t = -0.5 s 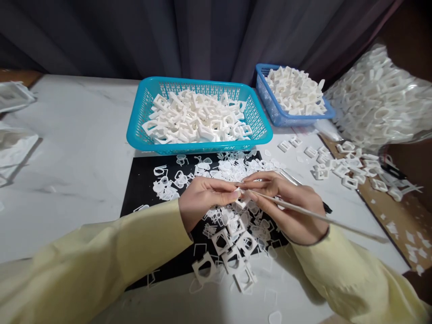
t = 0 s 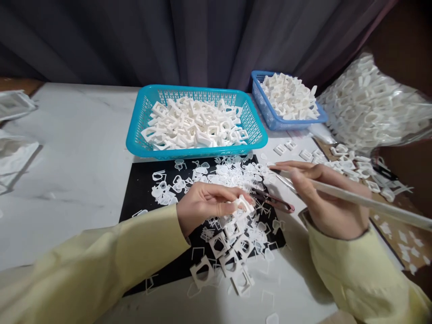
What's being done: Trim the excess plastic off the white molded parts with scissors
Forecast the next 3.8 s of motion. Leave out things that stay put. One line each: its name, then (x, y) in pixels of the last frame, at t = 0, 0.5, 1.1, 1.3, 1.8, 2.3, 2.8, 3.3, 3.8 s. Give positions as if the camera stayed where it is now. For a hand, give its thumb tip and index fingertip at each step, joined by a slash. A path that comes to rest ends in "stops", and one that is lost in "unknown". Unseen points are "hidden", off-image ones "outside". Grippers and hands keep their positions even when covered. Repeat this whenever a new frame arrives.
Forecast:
white molded plastic part: (243, 207) (246, 215) (245, 214) (243, 216) (240, 212) stops
craft knife with long white handle: (351, 197) (289, 213) (318, 231) (304, 246) (296, 252) (294, 251) (291, 251) stops
small metal snip scissors: (273, 200) (268, 199) (269, 197) (261, 206) (255, 210) stops
left hand: (240, 208)/(245, 209) (244, 214)/(249, 219) (243, 214)/(248, 214) (241, 213)/(244, 211) stops
right hand: (290, 177)/(289, 186) (269, 205)/(268, 196) (280, 208)/(279, 193) (266, 221)/(267, 200) (264, 221)/(262, 202) (263, 220)/(262, 203) (260, 218)/(258, 208) (258, 220)/(257, 210) (260, 218)/(258, 204)

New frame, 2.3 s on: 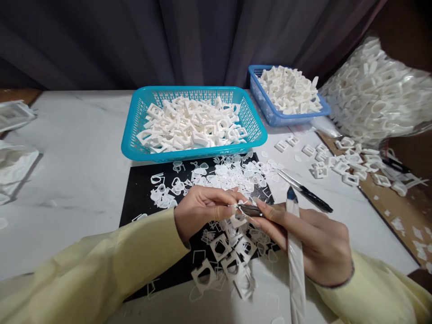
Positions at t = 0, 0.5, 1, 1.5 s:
right hand: (262, 223)/(260, 205) (259, 221)/(257, 210) (258, 222)/(256, 213) (259, 221)/(256, 207)

